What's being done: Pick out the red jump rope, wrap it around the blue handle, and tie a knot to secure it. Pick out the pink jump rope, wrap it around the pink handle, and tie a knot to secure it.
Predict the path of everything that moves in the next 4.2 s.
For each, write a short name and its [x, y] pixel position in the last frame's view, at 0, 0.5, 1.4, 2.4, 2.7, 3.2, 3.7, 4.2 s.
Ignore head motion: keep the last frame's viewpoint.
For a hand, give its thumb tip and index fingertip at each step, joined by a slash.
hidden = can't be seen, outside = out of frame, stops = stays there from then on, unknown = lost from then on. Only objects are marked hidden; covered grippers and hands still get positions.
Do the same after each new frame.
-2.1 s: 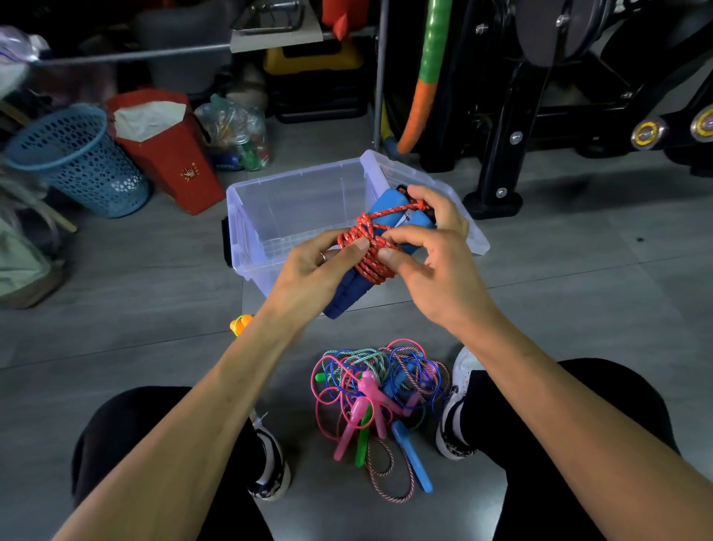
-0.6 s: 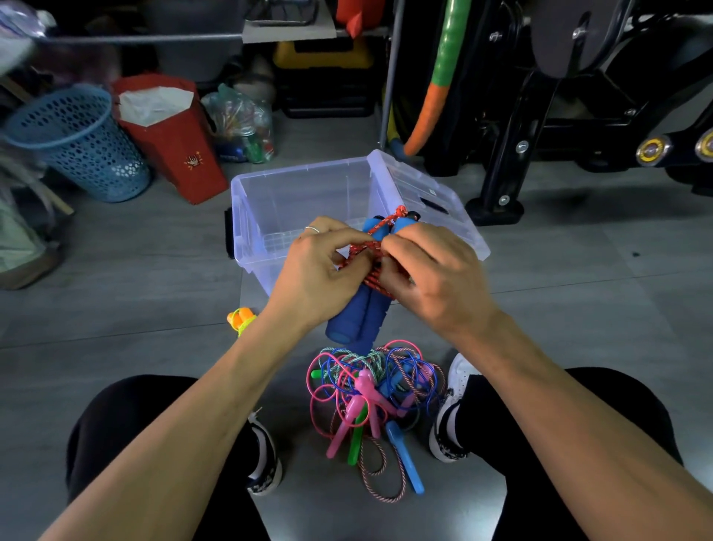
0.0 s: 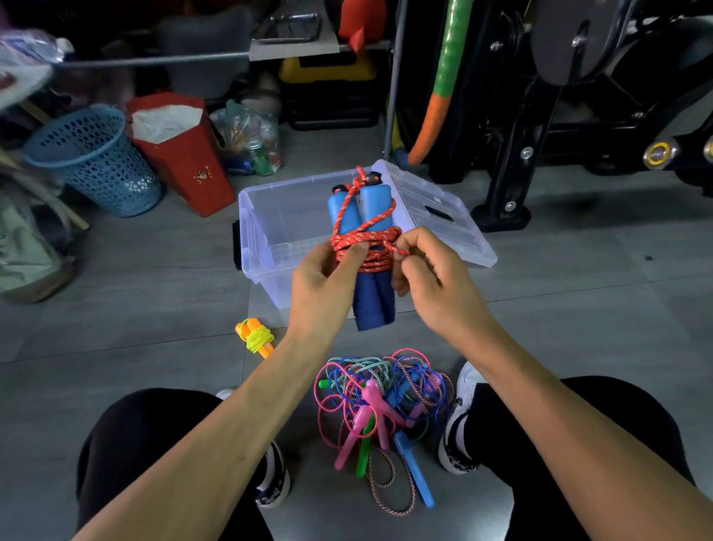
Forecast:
red jump rope with blue handles: [365, 249] [347, 263] [228, 354] [222, 342] stops
pink jump rope with pink handles: [360, 415] [360, 415] [360, 415] [360, 415] [355, 411] [362, 392] [330, 346] [281, 248]
left hand: [361, 245]/[358, 244] [343, 259]/[342, 265] [236, 361]/[233, 361] [326, 408]/[334, 405] [355, 432]/[353, 423] [340, 406]/[346, 365] [299, 362]/[315, 340] [280, 259]/[288, 257]
right hand: [402, 257]/[394, 263] [376, 286]/[394, 298] [279, 357]/[284, 352] [399, 409]/[396, 405] [421, 438]/[420, 432] [406, 422]/[405, 420] [357, 370]/[338, 339] [387, 289]/[382, 308]

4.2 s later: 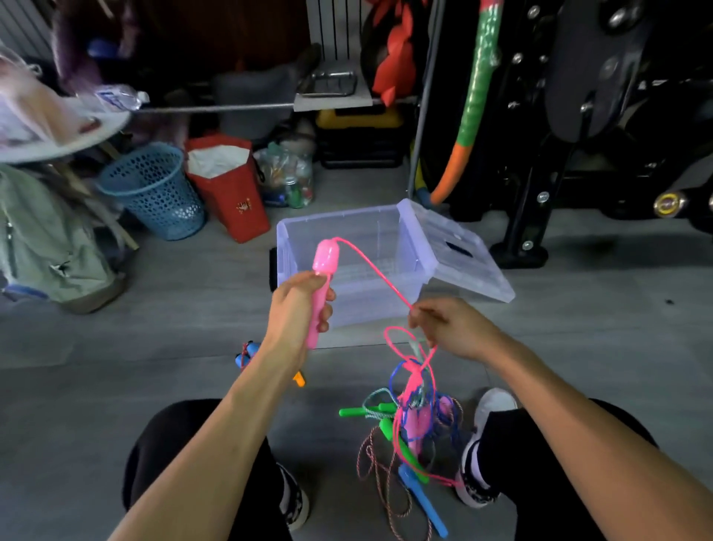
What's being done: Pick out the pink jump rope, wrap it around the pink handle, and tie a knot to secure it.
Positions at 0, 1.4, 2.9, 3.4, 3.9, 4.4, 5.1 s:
pink jump rope with pink handles: [325, 273] [321, 291] [330, 299] [327, 278] [375, 298] [346, 299] [355, 296]
left hand: [326, 282]/[333, 281] [347, 302]/[338, 310] [341, 317]/[340, 320] [349, 280]/[352, 286] [396, 302]/[390, 320] [345, 310]/[346, 318] [367, 307]/[364, 308]
right hand: [415, 314]/[411, 329] [397, 309]/[396, 320] [419, 316]/[419, 326] [415, 310]/[433, 323] [397, 303]/[404, 321] [421, 298]/[424, 314] [409, 298]/[410, 315]

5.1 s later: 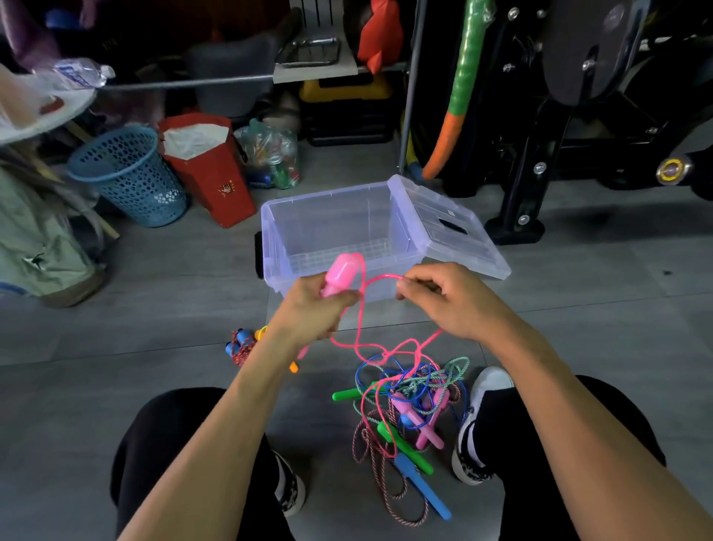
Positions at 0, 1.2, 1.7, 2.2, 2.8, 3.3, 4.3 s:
pink jump rope with pink handles: [340, 281] [299, 271] [301, 260] [317, 264] [307, 258] [274, 264] [359, 283]
left hand: [353, 293]/[350, 293] [323, 275]/[321, 284] [326, 248]/[328, 267] [346, 258]/[339, 276] [335, 254]/[337, 261] [305, 260]/[302, 264] [385, 282]/[382, 299]
right hand: [398, 281]/[399, 300] [404, 299]/[416, 320] [402, 304]/[414, 319] [390, 296]/[403, 311] [387, 292]/[387, 307] [398, 295]/[407, 316] [392, 289]/[398, 307]

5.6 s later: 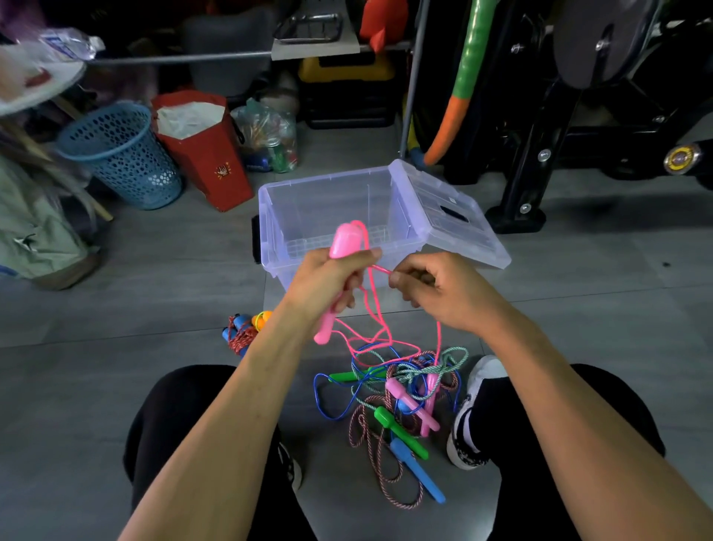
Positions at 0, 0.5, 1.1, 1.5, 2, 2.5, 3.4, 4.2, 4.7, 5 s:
pink jump rope with pink handles: [345, 257] [368, 264] [352, 265] [305, 249] [378, 300] [385, 297] [367, 296] [371, 281] [363, 287] [336, 255]
left hand: [376, 253]/[363, 272] [395, 262]/[388, 281] [379, 270]/[361, 272] [331, 248]/[327, 253] [368, 284]/[367, 289] [399, 290]/[390, 290] [379, 320]/[354, 313] [343, 298]/[334, 295] [367, 328]/[342, 333] [359, 280]/[356, 281]
right hand: [391, 277]/[399, 289] [395, 275]/[403, 293] [405, 281]/[405, 295] [420, 292]/[423, 302] [434, 263]/[425, 267] [442, 263]/[437, 259] [373, 262]/[384, 294] [402, 241]/[398, 280] [411, 234]/[417, 272] [383, 267]/[387, 298]

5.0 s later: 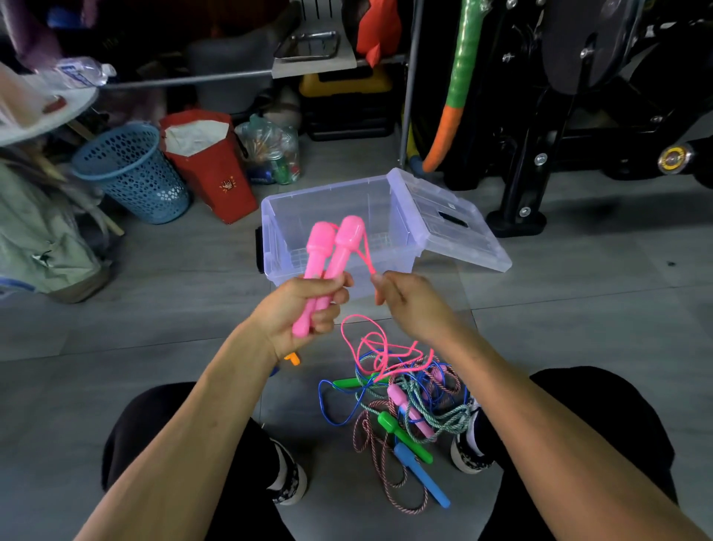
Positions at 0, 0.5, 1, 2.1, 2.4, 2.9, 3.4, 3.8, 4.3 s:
pink jump rope with pink handles: [330, 262] [352, 318] [379, 307] [353, 270] [328, 278] [376, 328] [339, 305] [378, 351] [356, 263]
left hand: [351, 285]/[349, 286] [323, 329]/[323, 318] [367, 326]/[355, 309] [340, 306]/[326, 301] [308, 306]/[304, 293] [360, 338]/[350, 314] [316, 323]/[312, 306] [363, 339]/[363, 323] [346, 293]/[349, 290]
right hand: [376, 272]/[381, 302] [369, 317]/[380, 319] [387, 280]/[393, 296] [385, 272]/[396, 295] [375, 304]/[397, 320] [387, 283]/[405, 296] [360, 332]/[376, 340] [377, 304]/[394, 302] [371, 296]/[369, 315]

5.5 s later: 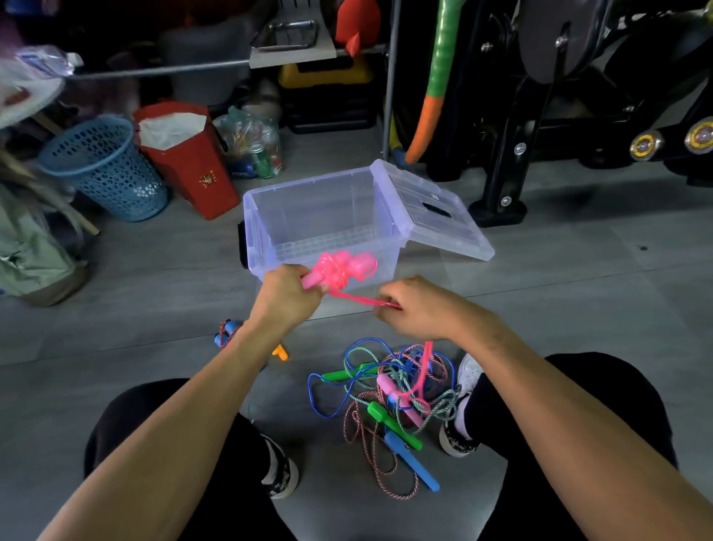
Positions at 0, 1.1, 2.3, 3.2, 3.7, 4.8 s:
pink jump rope with pink handles: [334, 271] [346, 308] [377, 338] [351, 268] [379, 256] [380, 241]
left hand: [321, 285]/[313, 294] [311, 316]/[322, 311] [346, 338]/[366, 330] [328, 291]/[332, 288] [365, 283]/[354, 278] [348, 283]/[350, 269]
right hand: [376, 310]/[393, 317] [392, 298]/[406, 305] [395, 285]/[409, 296] [380, 281]/[389, 299] [395, 252]/[394, 247] [393, 247]/[398, 257]

